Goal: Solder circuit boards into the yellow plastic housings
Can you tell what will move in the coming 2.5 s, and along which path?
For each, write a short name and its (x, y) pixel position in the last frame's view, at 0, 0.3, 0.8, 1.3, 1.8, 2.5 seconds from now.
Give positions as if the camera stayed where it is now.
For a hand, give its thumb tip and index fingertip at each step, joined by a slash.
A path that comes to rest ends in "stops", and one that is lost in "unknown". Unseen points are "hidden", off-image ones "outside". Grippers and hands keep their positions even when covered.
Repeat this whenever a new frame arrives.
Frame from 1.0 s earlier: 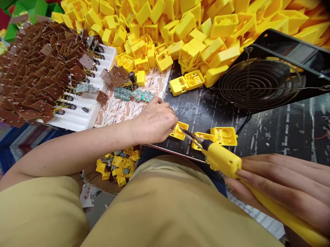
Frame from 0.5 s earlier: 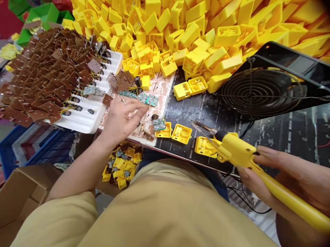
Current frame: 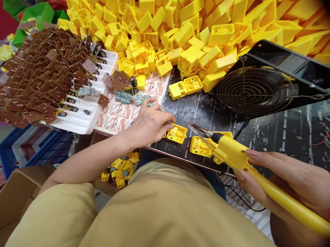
yellow soldering gun: (236, 156) (228, 159) (220, 158) (250, 141) (199, 129) (200, 129)
yellow plastic housing half: (177, 134) (177, 134) (177, 134) (178, 134) (157, 137) hidden
yellow plastic housing half: (201, 146) (201, 146) (201, 146) (201, 146) (182, 137) (177, 137)
left hand: (172, 124)/(171, 126) (170, 125)/(168, 128) (171, 125)/(170, 129) (180, 136)/(184, 121) (145, 109)/(149, 106) (152, 139)/(151, 148)
right hand: (235, 165)/(247, 147) (224, 170)/(232, 162) (218, 167)/(229, 169) (233, 160)/(233, 143) (184, 143)/(182, 136) (184, 144)/(181, 134)

